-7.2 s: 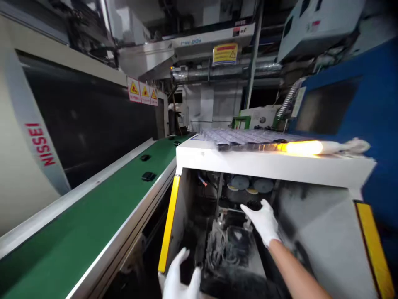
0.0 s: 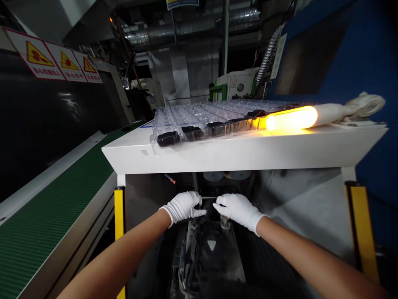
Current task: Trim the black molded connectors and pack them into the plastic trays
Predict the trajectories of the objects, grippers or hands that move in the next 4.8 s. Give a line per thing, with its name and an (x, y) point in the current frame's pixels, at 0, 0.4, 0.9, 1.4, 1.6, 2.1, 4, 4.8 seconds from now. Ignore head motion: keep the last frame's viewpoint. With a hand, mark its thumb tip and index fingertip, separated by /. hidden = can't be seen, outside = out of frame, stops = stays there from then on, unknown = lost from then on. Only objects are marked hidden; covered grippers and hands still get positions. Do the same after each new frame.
black molded connector: (198, 205) (193, 204) (193, 200) (190, 206) (191, 205) (191, 206) hidden hidden
left hand: (206, 212)/(201, 207) (200, 198)/(195, 198) (200, 202)/(197, 204) (197, 200)/(195, 204) (197, 201)/(195, 205) (198, 203)/(195, 207) unknown
right hand: (215, 205)/(221, 209) (219, 198)/(222, 191) (220, 200)/(225, 187) (219, 198)/(228, 191) (218, 199)/(221, 197) (217, 201)/(221, 202) unknown

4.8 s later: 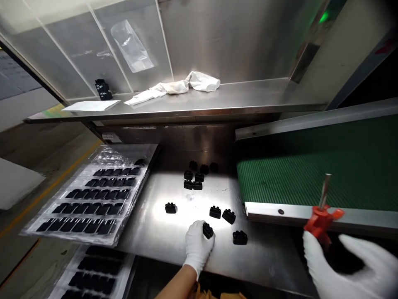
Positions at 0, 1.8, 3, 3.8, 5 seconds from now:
black molded connector: (208, 231) (190, 237) (173, 244) (177, 274) outside
red air blow gun with metal nozzle: (320, 223) outside outside hidden outside
left hand: (210, 233)/(208, 225) (188, 218)/(199, 228) (179, 230)/(181, 232) (189, 265)/(185, 266) outside/(186, 289)
right hand: (298, 234)/(318, 236) outside/(270, 282) outside/(236, 291) unknown

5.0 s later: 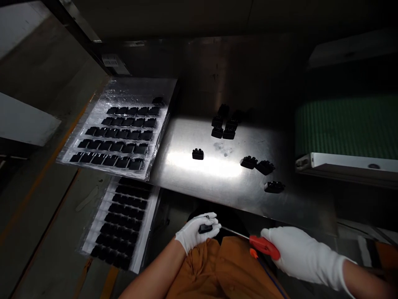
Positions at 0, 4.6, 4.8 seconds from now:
black molded connector: (205, 228) hidden (147, 233)
black molded connector: (198, 154) (143, 215) (144, 228)
right hand: (274, 253)/(273, 255) (168, 218)/(153, 209) (171, 217)/(155, 215)

